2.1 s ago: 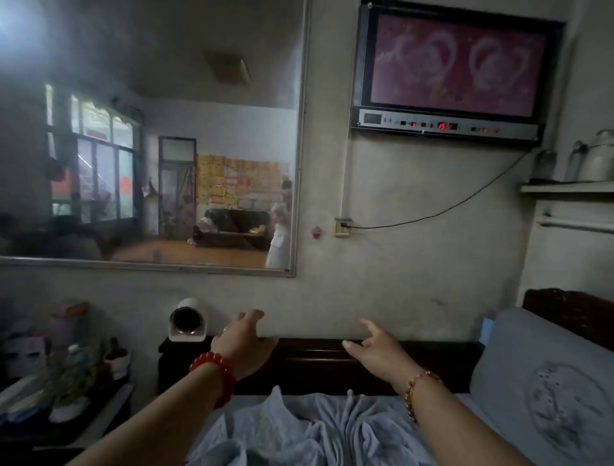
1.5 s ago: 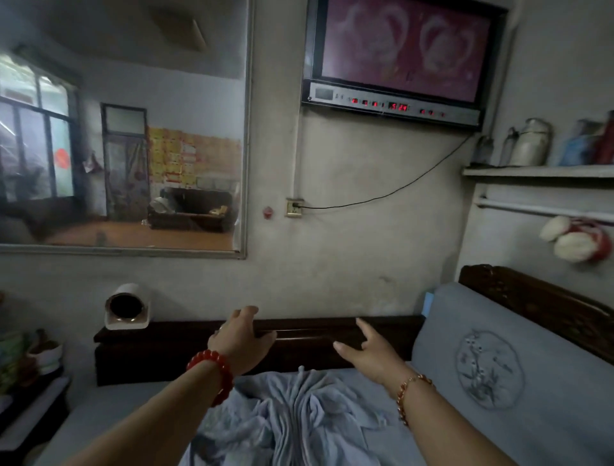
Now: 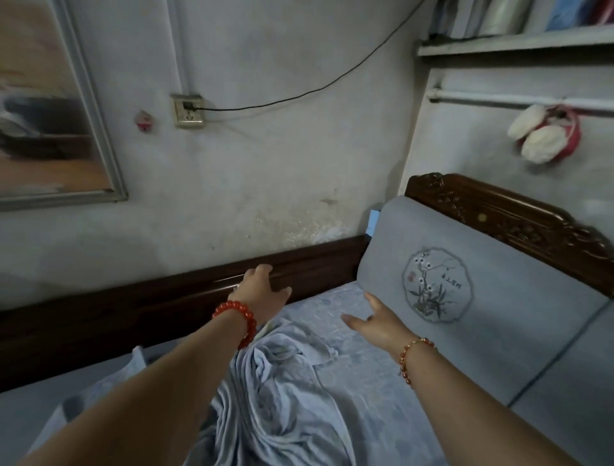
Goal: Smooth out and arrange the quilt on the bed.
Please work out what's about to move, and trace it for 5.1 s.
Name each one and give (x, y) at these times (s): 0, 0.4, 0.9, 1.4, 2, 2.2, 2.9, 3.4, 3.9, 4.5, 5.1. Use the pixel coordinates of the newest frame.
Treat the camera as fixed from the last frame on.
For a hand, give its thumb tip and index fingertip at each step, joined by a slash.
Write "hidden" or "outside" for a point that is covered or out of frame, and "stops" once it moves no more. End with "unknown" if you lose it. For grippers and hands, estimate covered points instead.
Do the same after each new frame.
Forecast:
pale quilt with yellow flower print: (269, 404) (269, 404) (269, 404) (269, 404) (269, 404) (269, 404) (272, 384) (286, 380) (318, 365) (359, 358) (367, 361)
left hand: (292, 288)/(270, 266) (322, 288)/(299, 272) (306, 291)/(287, 280) (295, 286)/(285, 276) (297, 327)/(294, 314) (296, 341)/(296, 326) (292, 330)/(289, 332) (299, 316)/(297, 320) (333, 307)/(330, 313) (361, 301)/(359, 310) (366, 326)/(363, 321)
right hand: (339, 313)/(364, 289) (354, 305)/(369, 284) (335, 311)/(350, 295) (320, 307)/(334, 294) (319, 345)/(329, 339) (314, 363)/(321, 360) (290, 358)/(303, 349) (332, 367)/(329, 356) (368, 362)/(376, 363) (450, 379)/(460, 385) (416, 388)/(421, 374)

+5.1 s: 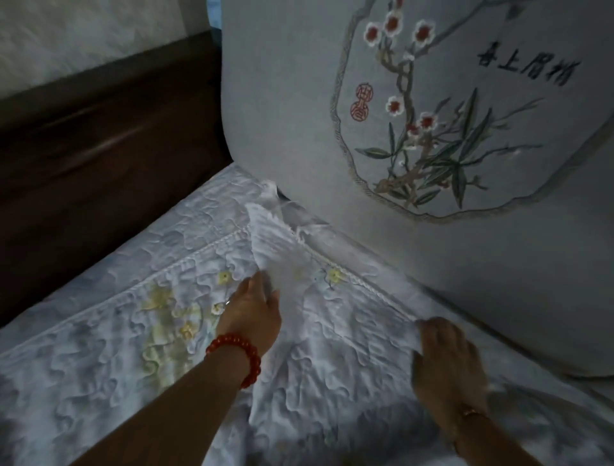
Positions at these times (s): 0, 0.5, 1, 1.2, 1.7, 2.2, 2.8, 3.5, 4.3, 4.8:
pale quilt with yellow flower print: (297, 375) (278, 360) (276, 333) (274, 334) (276, 312) (273, 289) (282, 334) (280, 376) (280, 376) (291, 379)
left hand: (274, 283)/(262, 266) (253, 274)/(244, 246) (273, 238)/(270, 211) (269, 229)/(245, 219) (270, 205)/(257, 183) (273, 187)/(265, 167) (275, 236)/(267, 211) (322, 434)/(312, 358) (506, 456)/(489, 392) (509, 388)/(472, 340)
right hand: (419, 376)/(421, 339) (321, 306)/(322, 286) (318, 291)/(320, 273) (304, 283)/(312, 255) (318, 245)/(332, 238) (313, 226)/(330, 225) (314, 227)/(326, 216) (380, 432)/(382, 369) (572, 446)/(578, 409) (533, 377)/(542, 383)

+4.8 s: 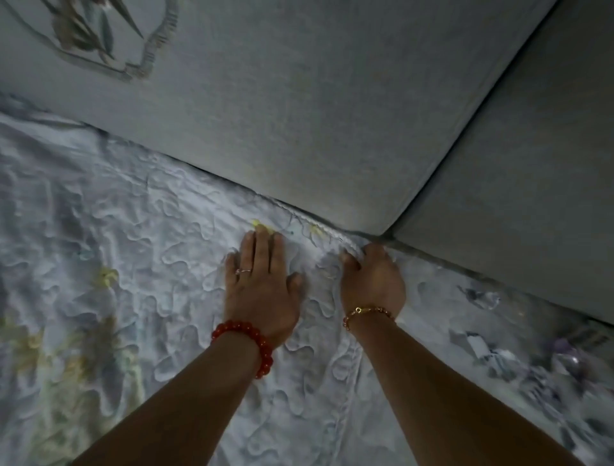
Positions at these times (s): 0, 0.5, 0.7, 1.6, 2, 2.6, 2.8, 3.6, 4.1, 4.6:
pale quilt with yellow flower print: (168, 322) (182, 306) (182, 300) (115, 387) (115, 387) (115, 387) (115, 387) (115, 387) outside outside
left hand: (299, 266)/(275, 227) (330, 258)/(308, 220) (332, 260)/(316, 216) (214, 409)/(194, 340) outside outside outside unknown
right hand: (349, 249)/(363, 252) (382, 254)/(399, 250) (337, 293)/(351, 263) (284, 344)/(288, 280) outside outside outside unknown

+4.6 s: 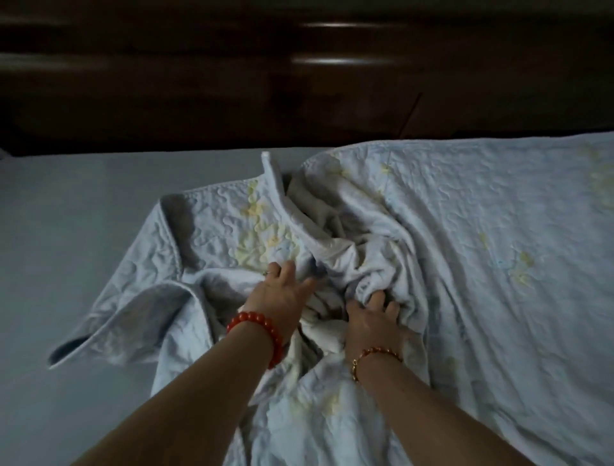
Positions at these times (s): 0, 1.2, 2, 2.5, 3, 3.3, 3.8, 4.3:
pale quilt with yellow flower print: (393, 298) (356, 275) (384, 268) (355, 267) (352, 266) (357, 266) (369, 295) (369, 295)
left hand: (285, 297)/(313, 272) (171, 244)/(186, 207) (374, 194)/(347, 177) (335, 165)/(324, 158) (342, 163)/(339, 145) (366, 162)/(345, 144) (374, 203)/(368, 175) (414, 315)/(415, 273)
right hand: (352, 324)/(350, 304) (263, 265)/(248, 208) (466, 209)/(453, 181) (408, 160)/(407, 145) (397, 164)/(401, 146) (395, 165)/(399, 146) (417, 213)/(408, 180) (450, 308)/(436, 265)

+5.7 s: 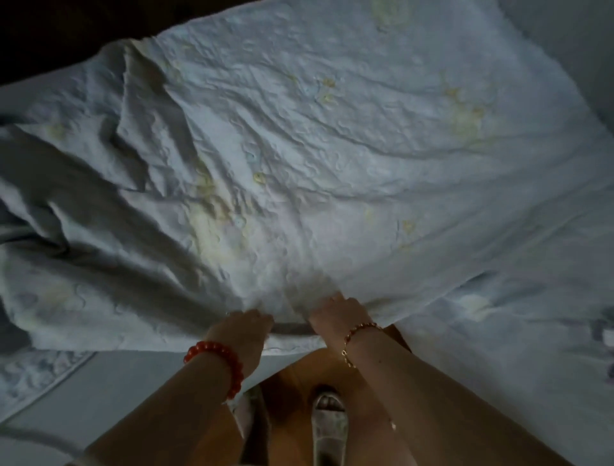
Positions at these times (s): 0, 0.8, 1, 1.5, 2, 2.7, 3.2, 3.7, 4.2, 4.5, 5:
pale quilt with yellow flower print: (293, 187) (264, 194) (264, 194) (264, 194) (246, 213) (209, 218) (177, 250) (139, 232) stops
left hand: (256, 331)/(269, 325) (202, 324)/(209, 303) (120, 334)/(121, 317) outside (13, 349)/(38, 292) unknown
right hand: (331, 321)/(316, 316) (276, 303)/(265, 293) (193, 303)/(184, 303) (8, 343)/(9, 334) (53, 320)/(43, 302) outside outside/(4, 444) outside outside outside outside

